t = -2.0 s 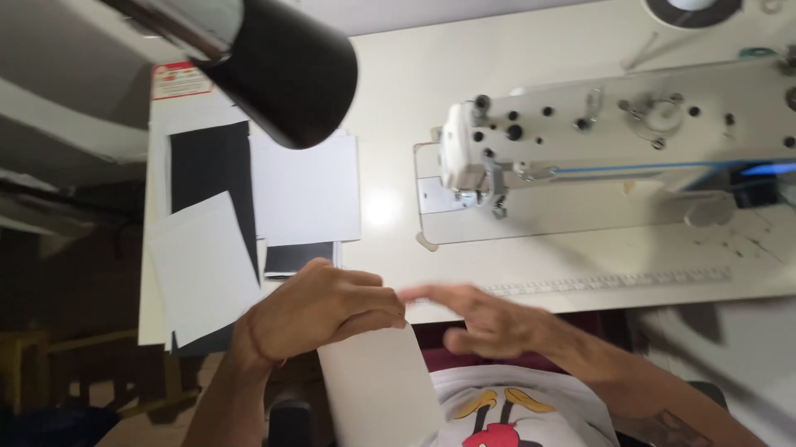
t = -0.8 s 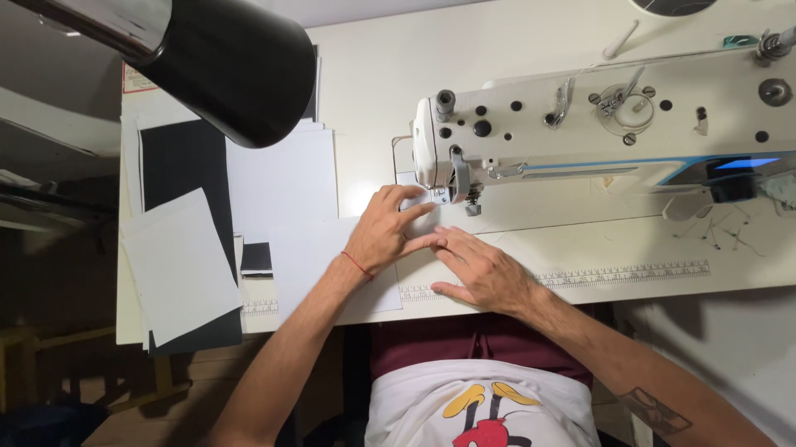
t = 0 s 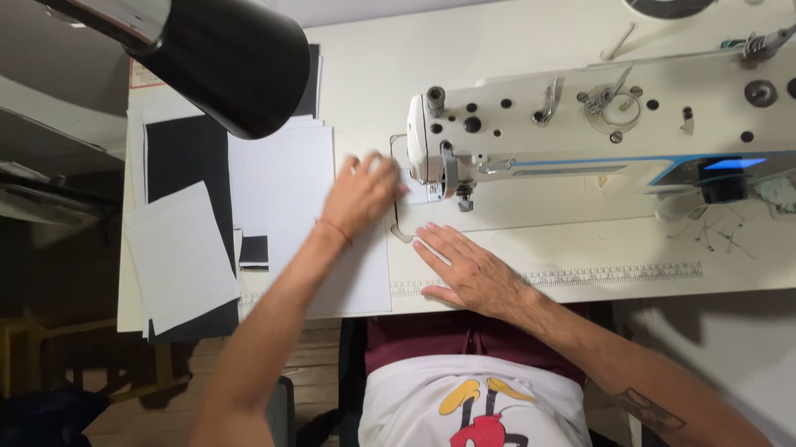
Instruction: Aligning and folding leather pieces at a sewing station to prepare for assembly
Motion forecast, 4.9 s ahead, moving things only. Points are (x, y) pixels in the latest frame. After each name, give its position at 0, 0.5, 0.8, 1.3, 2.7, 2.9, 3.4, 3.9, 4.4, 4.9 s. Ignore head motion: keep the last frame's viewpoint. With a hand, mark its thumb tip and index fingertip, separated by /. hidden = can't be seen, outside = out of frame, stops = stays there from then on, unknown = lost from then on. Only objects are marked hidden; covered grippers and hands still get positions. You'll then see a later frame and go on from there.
white square fabric piece with folded hem: (331, 263) (331, 263) (331, 263) (323, 271) (401, 267) (395, 267) (393, 270) (386, 273) stops
left hand: (404, 184)/(394, 174) (347, 97)/(330, 69) (334, 79)/(334, 83) (298, 254)/(292, 215) (434, 264)/(454, 237) (427, 265)/(448, 238) (431, 263)/(447, 236) (438, 287)/(441, 264) (333, 245)/(328, 232) (261, 161)/(250, 133)
right hand: (419, 294)/(416, 249) (478, 289)/(469, 237) (459, 284)/(461, 254) (375, 273)/(368, 211) (454, 258)/(452, 245) (449, 263)/(447, 251) (451, 278)/(447, 253) (440, 286)/(442, 253) stops

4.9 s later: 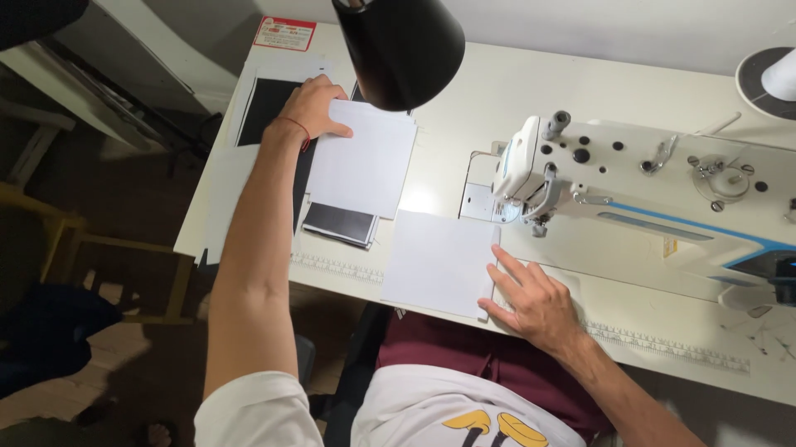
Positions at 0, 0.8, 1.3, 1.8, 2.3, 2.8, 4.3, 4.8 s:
white square fabric piece with folded hem: (439, 264) (439, 264) (444, 263) (445, 256) (445, 238) stops
left hand: (348, 134)/(345, 107) (344, 123)/(340, 82) (492, 280)/(507, 245) (492, 290)/(506, 238) (491, 273)/(498, 229) (490, 272)/(500, 228) stops
right hand: (481, 299)/(493, 271) (480, 295)/(494, 269) (482, 299)/(494, 272) (485, 289)/(493, 261) (483, 274)/(493, 243) (483, 275)/(493, 243) (503, 246)/(501, 204) (500, 247)/(498, 202)

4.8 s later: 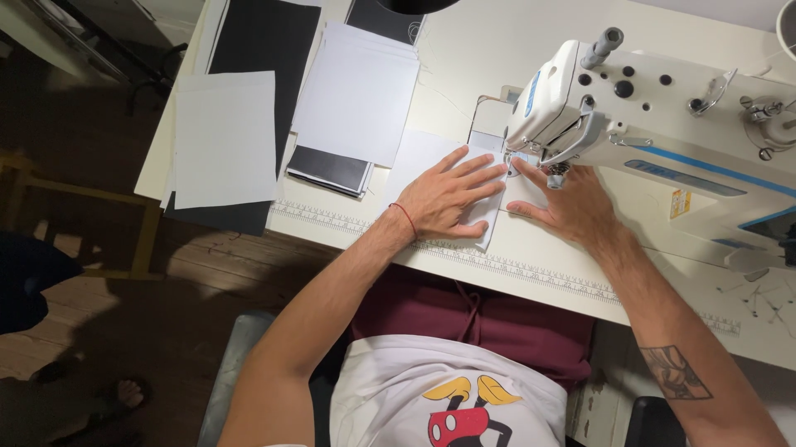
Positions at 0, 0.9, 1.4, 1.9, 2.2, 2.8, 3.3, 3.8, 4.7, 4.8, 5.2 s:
white square fabric piece with folded hem: (448, 189) (447, 189) (444, 193) (441, 192) (444, 193) (445, 188) (448, 176) (450, 173) (451, 157) stops
left hand: (487, 226)/(509, 185) (486, 227)/(508, 188) (488, 230)/(505, 186) (486, 231)/(505, 187) (485, 232)/(504, 190) (487, 226)/(508, 186) (490, 216)/(504, 181) (487, 215)/(499, 204) (493, 200)/(496, 190) (492, 200)/(496, 189) (491, 196)/(494, 183)
right hand: (504, 204)/(506, 156) (552, 173)/(561, 175) (665, 261)/(711, 242) (665, 282)/(715, 253) (666, 279)/(718, 252) (493, 280)/(495, 240) (482, 267)/(485, 231) (482, 266)/(488, 229) (480, 255)/(491, 211) stops

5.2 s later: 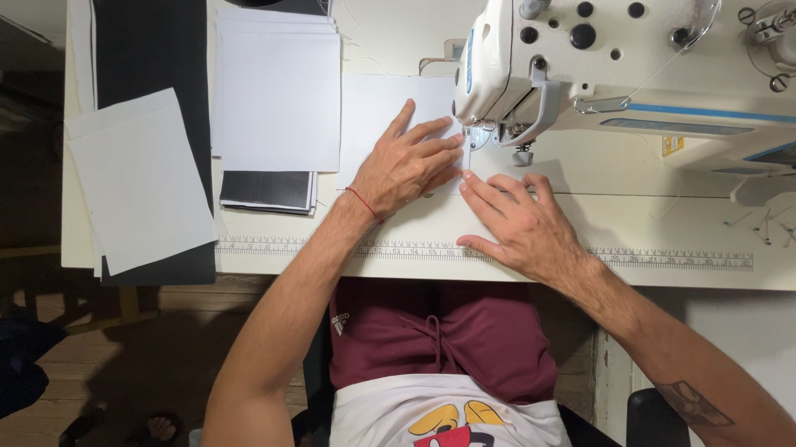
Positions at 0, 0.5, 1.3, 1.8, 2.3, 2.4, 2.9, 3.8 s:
white square fabric piece with folded hem: (403, 133) (404, 126) (401, 120) (403, 110) (403, 103) (403, 100) (404, 93) (407, 83)
left hand: (460, 173)/(461, 156) (465, 164)/(459, 150) (464, 167)/(455, 147) (461, 161)/(454, 133) (460, 154)/(449, 125) (461, 152)/(446, 126) (460, 143)/(455, 111) (462, 131)/(463, 97)
right hand: (460, 242)/(462, 187) (456, 233)/(464, 180) (455, 225)/(466, 171) (453, 220)/(470, 167) (452, 212)/(473, 159) (453, 210)/(473, 157) (457, 205)/(472, 146) (479, 210)/(492, 150)

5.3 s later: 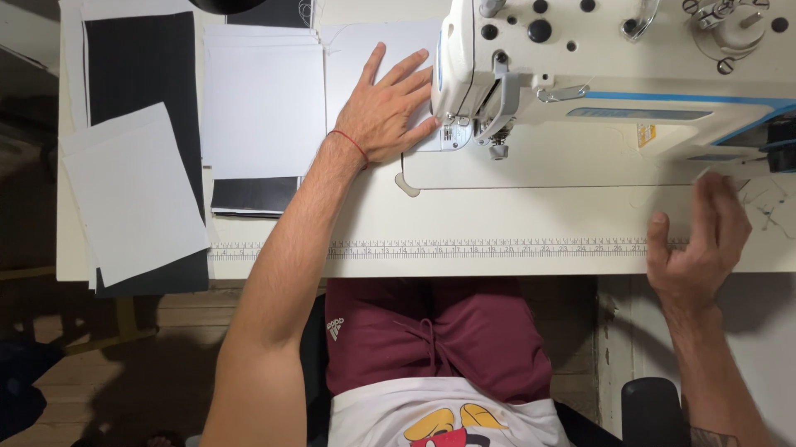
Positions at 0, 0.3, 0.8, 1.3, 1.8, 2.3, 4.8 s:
white square fabric piece with folded hem: (384, 81) (385, 84) (388, 84) (385, 76) (326, 152) (292, 283) (617, 336)
left hand: (439, 121)/(438, 94) (442, 122)/(445, 92) (448, 119)/(466, 84) (440, 85)/(436, 82) (371, 175)/(355, 173) (376, 277)/(364, 284) (660, 290)/(645, 296)
right hand: (660, 215)/(698, 181) (659, 219)/(713, 180) (647, 228)/(694, 190) (502, 256)/(503, 225) (389, 200)/(387, 185) (386, 273)/(414, 287) unknown

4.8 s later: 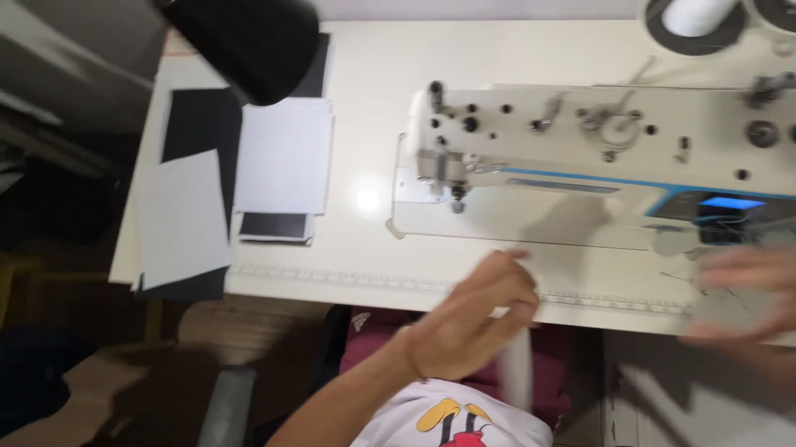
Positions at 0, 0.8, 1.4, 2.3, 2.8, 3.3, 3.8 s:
white square fabric piece with folded hem: (516, 354) (306, 159) (285, 155) (308, 172) stops
white square fabric piece: (182, 221) (182, 221) (185, 219) (175, 280) (199, 248) (199, 253) (157, 230)
left hand: (534, 313)/(534, 321) (157, 214)/(133, 197) (157, 201)/(130, 164) (126, 250)/(122, 244) (167, 207)/(155, 213) (174, 219)/(164, 215) (120, 210)/(99, 197)

